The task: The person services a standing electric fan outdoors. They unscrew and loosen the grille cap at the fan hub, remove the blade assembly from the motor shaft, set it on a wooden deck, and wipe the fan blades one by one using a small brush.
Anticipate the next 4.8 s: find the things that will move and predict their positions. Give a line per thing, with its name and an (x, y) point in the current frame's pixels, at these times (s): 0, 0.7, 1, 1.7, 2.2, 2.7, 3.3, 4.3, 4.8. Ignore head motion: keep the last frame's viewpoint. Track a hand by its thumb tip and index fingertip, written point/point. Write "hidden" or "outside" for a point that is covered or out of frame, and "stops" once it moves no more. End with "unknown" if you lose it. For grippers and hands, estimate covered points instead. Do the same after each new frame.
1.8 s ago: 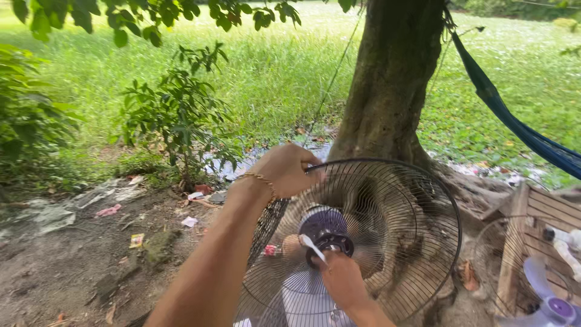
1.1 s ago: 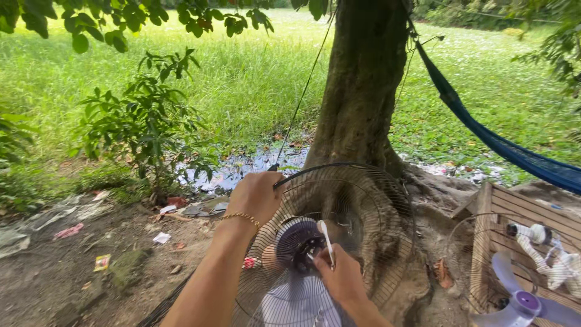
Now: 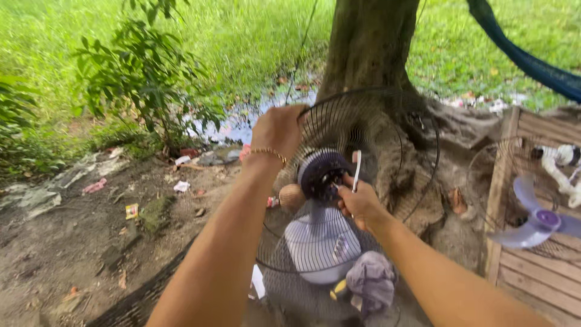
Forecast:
black wire rear fan grille: (343, 180) (329, 174) (316, 178) (309, 173) (305, 174) (311, 178) (305, 178) (322, 186) (307, 184)
white toothbrush with pink bristles: (357, 171) (350, 178) (346, 178) (341, 179) (339, 178) (340, 179) (339, 178) (341, 184) (323, 171)
left hand: (305, 113)/(306, 109) (295, 118)/(297, 107) (283, 123)/(285, 112) (264, 119)/(264, 111) (256, 120)/(251, 112) (283, 142)/(301, 113) (327, 196)/(327, 188) (292, 110)/(293, 108) (276, 107)/(281, 107)
right hand: (340, 188)/(341, 176) (329, 186)/(331, 192) (327, 187)/(329, 192) (325, 186)/(328, 196) (325, 187)/(327, 196) (325, 189)/(322, 189) (322, 187)/(317, 192) (328, 195)/(321, 184) (309, 190)/(316, 177)

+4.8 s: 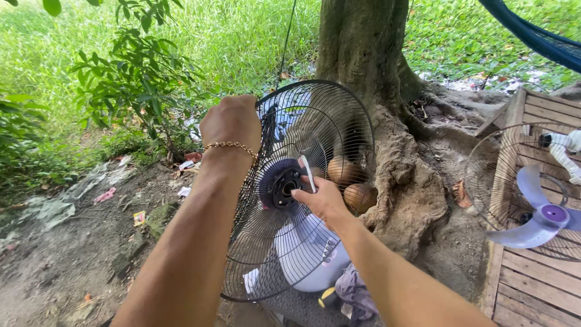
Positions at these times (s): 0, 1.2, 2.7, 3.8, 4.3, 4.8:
black wire rear fan grille: (292, 189) (303, 187) (304, 185) (303, 185) (307, 186) (314, 192)
white toothbrush with pink bristles: (309, 174) (323, 177) (321, 177) (322, 178) (327, 180) (332, 182)
left hand: (245, 115)/(251, 113) (258, 111)/(263, 109) (249, 118)/(256, 116) (253, 125)/(244, 76) (298, 150)/(263, 85) (304, 147)/(293, 127)
right hand: (295, 195)/(303, 180) (308, 195)/(309, 182) (309, 193)/(309, 184) (312, 191)/(311, 183) (306, 196)/(313, 185) (312, 196)/(317, 187)

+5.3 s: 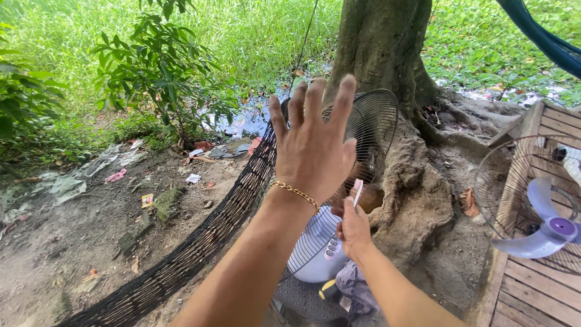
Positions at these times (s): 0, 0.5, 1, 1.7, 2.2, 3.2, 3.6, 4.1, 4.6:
white toothbrush with pink bristles: (357, 194) (375, 228) (385, 260) outside outside outside outside (460, 308) (333, 105)
black plastic grille lock nut: hidden hidden hidden outside outside outside outside outside (396, 238)
left hand: (348, 140)/(343, 75) (391, 251)/(401, 235) (394, 285)/(396, 277) outside outside outside outside outside (345, 159)/(333, 126)
right hand: (350, 198)/(340, 205) (376, 242)/(362, 231) (399, 303)/(405, 291) outside outside outside outside outside (397, 235)/(396, 220)

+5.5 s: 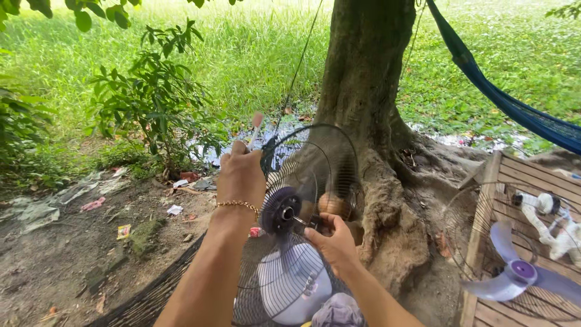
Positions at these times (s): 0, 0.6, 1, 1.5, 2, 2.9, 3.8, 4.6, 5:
black wire rear fan grille: (292, 218) (292, 214) (288, 213) (284, 211) (273, 215) (260, 214) (270, 215) (277, 211) (277, 211)
white toothbrush with pink bristles: (254, 133) (255, 135) (250, 134) (246, 135) (234, 123) (219, 119) (230, 118) (326, 196) (302, 290)
black plastic grille lock nut: (317, 224) (304, 223) (299, 219) (293, 220) (293, 223) (283, 220) (286, 218) (290, 217) (291, 217)
left hand: (254, 163)/(258, 160) (249, 163)/(255, 154) (243, 161)/(249, 152) (244, 159)/(247, 156) (235, 151)/(238, 142) (221, 148)/(222, 148) (223, 152)/(230, 137) (311, 206)/(298, 188) outside/(299, 301)
right hand: (308, 230)/(318, 215) (297, 233)/(306, 215) (291, 230)/(304, 210) (283, 231)/(295, 214) (282, 234)/(296, 216) (275, 234)/(289, 213) (290, 222)/(288, 216) stops

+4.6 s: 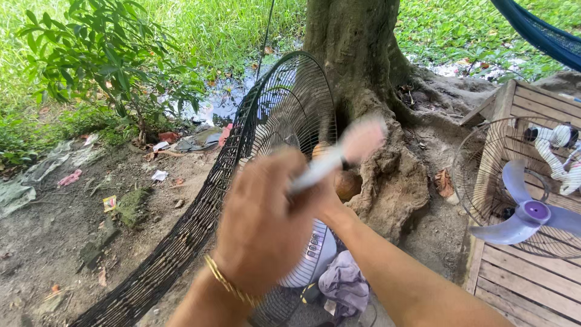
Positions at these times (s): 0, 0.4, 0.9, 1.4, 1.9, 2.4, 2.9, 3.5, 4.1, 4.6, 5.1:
black wire rear fan grille: (277, 159) (277, 159) (277, 159) (277, 159) (271, 187) (278, 183) (276, 186) (278, 182) (284, 180) stops
white toothbrush with pink bristles: (331, 160) (307, 254) hidden hidden hidden hidden hidden hidden (352, 265) stops
black plastic grille lock nut: (286, 183) (288, 182) (284, 188) (290, 189) (293, 185) (299, 186) (293, 186) (285, 181) (285, 175) stops
left hand: (318, 181)/(298, 159) (310, 295)/(305, 267) (362, 263)/(355, 252) (281, 208)/(291, 211) (244, 184)/(284, 169) (298, 149)/(310, 122) (289, 88)/(285, 56) (237, 91)/(239, 90) (242, 86)/(242, 85) (229, 96)/(238, 91) (238, 99)/(239, 83)

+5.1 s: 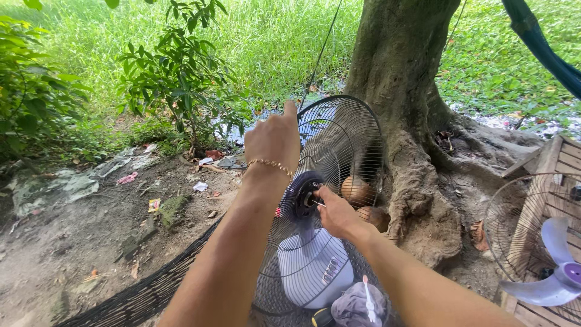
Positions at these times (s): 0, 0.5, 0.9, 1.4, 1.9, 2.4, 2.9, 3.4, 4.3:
black plastic grille lock nut: (315, 197) (313, 199) (313, 200) (313, 200) (320, 202) (327, 206) (318, 200) stops
left hand: (284, 125)/(286, 112) (286, 127)/(292, 100) (288, 117)/(296, 108) (285, 113)/(290, 108) (284, 113)/(293, 105) (287, 113)/(298, 106) (291, 115)/(298, 109) stops
right hand: (320, 207)/(317, 195) (318, 208)/(316, 196) (319, 208)/(315, 195) (319, 208)/(315, 195) (323, 217)/(320, 195) (318, 216)/(331, 194) (309, 212)/(321, 191) (308, 211)/(323, 196) (303, 209)/(325, 185)

